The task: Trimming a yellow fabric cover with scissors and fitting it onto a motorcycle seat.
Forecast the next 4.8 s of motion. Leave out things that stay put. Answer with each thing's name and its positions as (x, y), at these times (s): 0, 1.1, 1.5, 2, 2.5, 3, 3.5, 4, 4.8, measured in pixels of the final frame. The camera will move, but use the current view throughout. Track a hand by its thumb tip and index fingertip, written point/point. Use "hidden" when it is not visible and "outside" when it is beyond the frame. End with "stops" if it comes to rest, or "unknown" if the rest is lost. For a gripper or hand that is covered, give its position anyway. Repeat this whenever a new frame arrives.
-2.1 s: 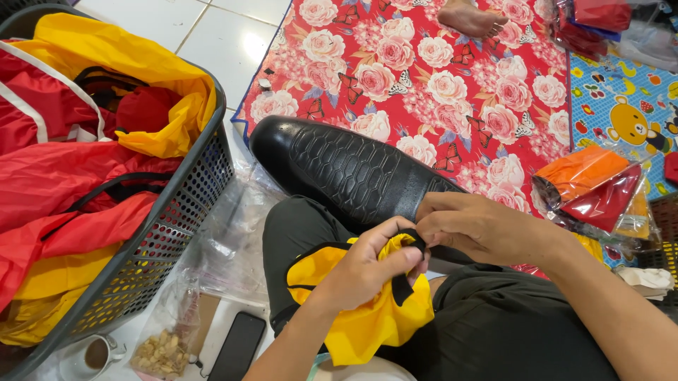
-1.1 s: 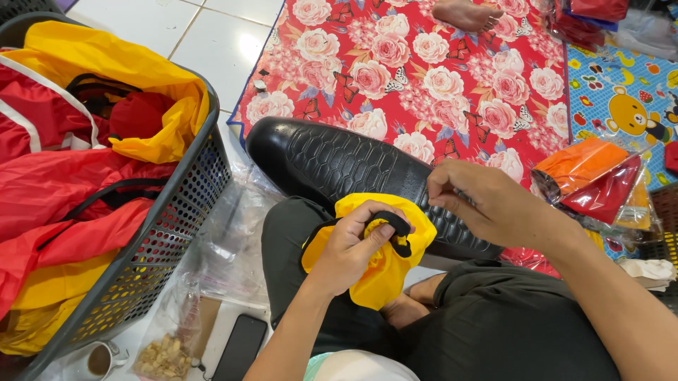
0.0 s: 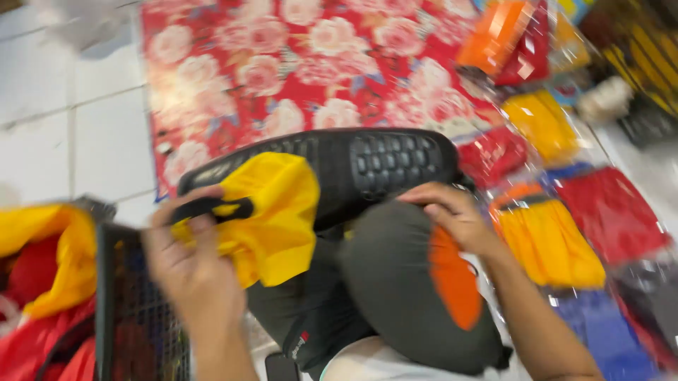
yellow fabric cover with black trim: (263, 217) (324, 168) (318, 169) (319, 171) (361, 161) (380, 165) (371, 165) (370, 167) (376, 167)
black-handled scissors: hidden (425, 256) (424, 256) (443, 218) (416, 241) (407, 222) (393, 232) (395, 225) (397, 224)
left hand: (203, 211)/(192, 205) (309, 201)/(314, 191) (296, 202)/(303, 194) (298, 205)/(307, 197) (369, 216)/(370, 204) (379, 219)/(381, 212) (375, 223)/(372, 212) stops
right hand: (427, 207)/(406, 200) (427, 258)/(437, 253) (426, 262)/(430, 258) (445, 232)/(444, 229) (419, 252)/(431, 244) (413, 248)/(428, 206) (398, 255)/(410, 220) (404, 246)/(415, 218) (407, 240)/(414, 219)

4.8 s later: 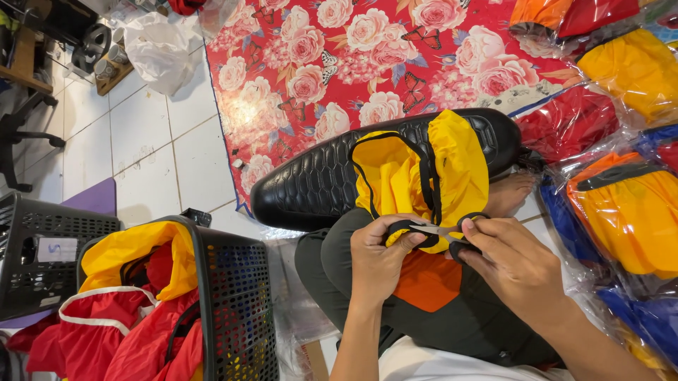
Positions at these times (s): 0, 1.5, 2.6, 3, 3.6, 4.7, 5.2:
yellow fabric cover with black trim: (424, 178) (427, 173) (398, 173) (429, 164) (512, 199) (456, 177) (424, 189)
black-handled scissors: (445, 233) (453, 229) (539, 256) (555, 275) stops
left hand: (424, 233)/(421, 220) (423, 223)/(420, 209) (341, 158)/(346, 159) (424, 119)/(432, 112) (463, 128)/(466, 105) (421, 160)/(423, 158) (382, 133)/(390, 143)
right hand: (462, 249)/(466, 228) (465, 245)/(461, 227) (555, 259)/(551, 257) (524, 202)/(529, 207) (521, 164)/(527, 158) (464, 104)/(488, 83) (422, 188)/(402, 174)

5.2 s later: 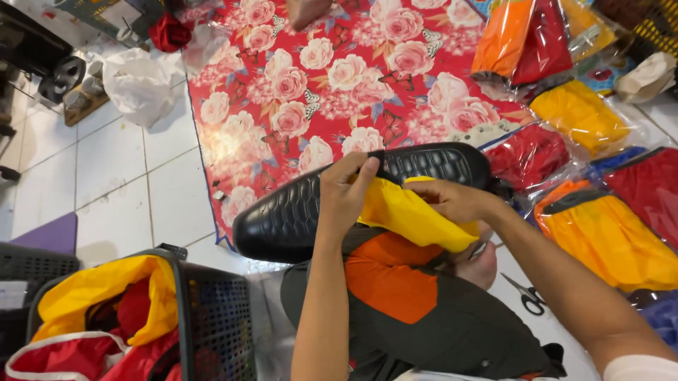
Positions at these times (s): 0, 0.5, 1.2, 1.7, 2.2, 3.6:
yellow fabric cover with black trim: (411, 214) (335, 191) (373, 238) (330, 234) (367, 241) (362, 254)
left hand: (372, 163)/(378, 172) (262, 185)/(266, 188) (297, 246)/(287, 230) (342, 300)/(349, 303) (316, 274)/(307, 263) (290, 274)/(303, 260)
right hand: (409, 213)/(388, 201) (378, 168)/(378, 161) (389, 184)/(383, 179) (396, 154)/(389, 150) (378, 194)/(373, 192) (369, 189)/(391, 192)

